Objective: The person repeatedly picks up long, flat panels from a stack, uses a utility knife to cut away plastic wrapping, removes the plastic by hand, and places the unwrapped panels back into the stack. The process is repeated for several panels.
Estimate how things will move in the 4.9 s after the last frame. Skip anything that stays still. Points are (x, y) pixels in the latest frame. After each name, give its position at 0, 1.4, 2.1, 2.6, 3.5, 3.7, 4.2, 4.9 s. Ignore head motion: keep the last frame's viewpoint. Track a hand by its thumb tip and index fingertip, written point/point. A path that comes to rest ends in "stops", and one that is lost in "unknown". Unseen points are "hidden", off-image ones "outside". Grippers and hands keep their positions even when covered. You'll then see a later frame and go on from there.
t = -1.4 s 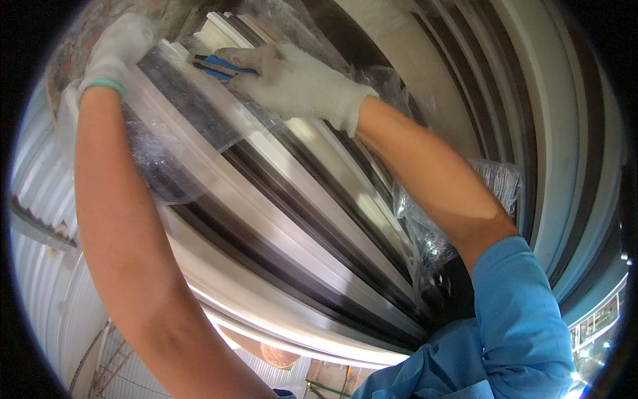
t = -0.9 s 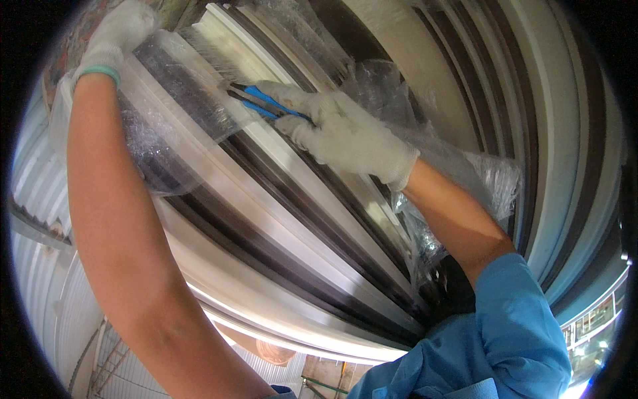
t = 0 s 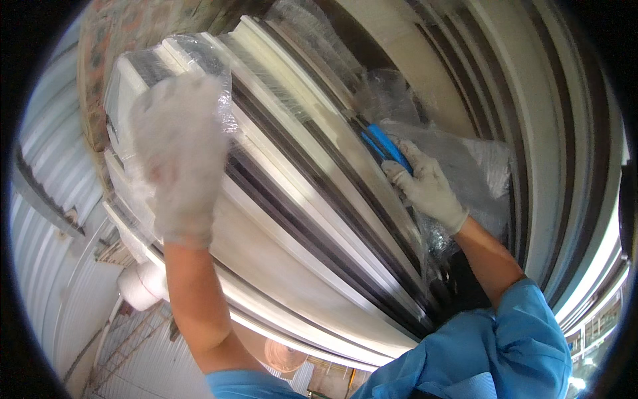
blue utility knife: (384, 147) (366, 294) (377, 317) (375, 303) (411, 340) (411, 342) (412, 345) (434, 358)
clear plastic wrap: (207, 78) (181, 290) (181, 290) hidden hidden hidden hidden hidden
left hand: (223, 112)/(223, 87) (377, 316)/(354, 316) (410, 341)/(412, 339) (416, 339)/(415, 336) (437, 356)/(430, 359) (437, 357)/(430, 359) (438, 355)/(431, 356) (444, 358)/(436, 359)
right hand: (389, 166)/(387, 145) (374, 315)/(371, 287) (385, 320)/(383, 316) (384, 308)/(381, 290) (418, 339)/(416, 335) (418, 342)/(416, 338) (416, 345)/(417, 339) (435, 359)/(438, 354)

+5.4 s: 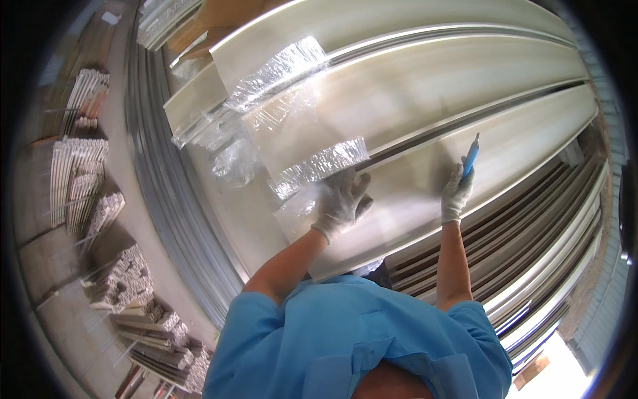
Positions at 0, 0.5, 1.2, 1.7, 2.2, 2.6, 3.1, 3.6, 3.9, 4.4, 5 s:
blue utility knife: (470, 158) (403, 210) (395, 345) (356, 355) (348, 372) (398, 370) (405, 386) stops
long cream panel with dark back: (483, 160) (483, 160) (483, 160) (483, 160) (483, 160) (483, 160) (444, 154) (436, 171) (447, 164) (459, 174) (416, 192)
left hand: (370, 202)/(366, 177) (338, 229)/(344, 214) (332, 206)/(344, 195) (342, 191)/(354, 178) (332, 219)/(339, 201) (317, 236)/(315, 215) (311, 227)/(301, 211) (286, 183)/(282, 175) (299, 195)/(296, 185) (281, 207)/(279, 199) (266, 223)/(267, 206)
right hand: (457, 162)/(462, 159) (393, 245)/(385, 231) (383, 362)/(390, 367) (344, 370)/(348, 375) (337, 384)/(340, 388) (390, 384)/(394, 387) (410, 388)/(414, 387) (330, 268)/(343, 263) (343, 245)/(347, 253) (317, 257)/(327, 258) (292, 274)/(295, 270)

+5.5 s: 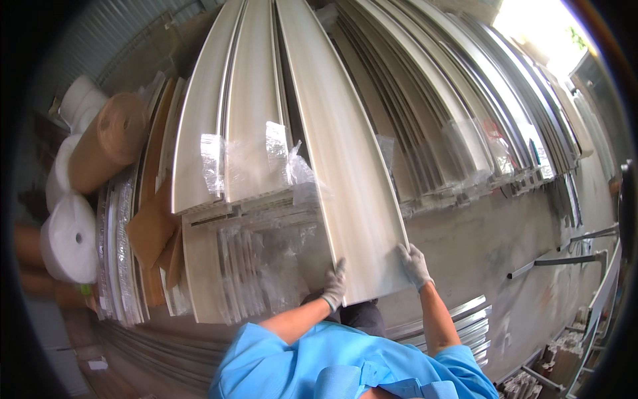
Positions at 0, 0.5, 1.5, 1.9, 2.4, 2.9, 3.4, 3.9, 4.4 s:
long cream panel with dark back: (334, 135) (352, 166) (341, 158) (335, 157) (364, 210) (423, 275) (411, 300) (469, 254) (533, 294)
left hand: (343, 261)/(339, 260) (338, 218)/(340, 226) (335, 242)/(339, 246) (322, 211)/(333, 220) (336, 227)/(361, 235) (386, 260)/(413, 265) (438, 271)/(445, 281) (484, 267)/(492, 280) (542, 269)/(542, 274)
right hand: (399, 247)/(400, 249) (412, 322)/(416, 315) (396, 295)/(398, 293) (392, 271)/(391, 272) (422, 352)/(425, 356) outside (429, 340)/(413, 339) (465, 325)/(443, 321) (521, 344)/(504, 341)

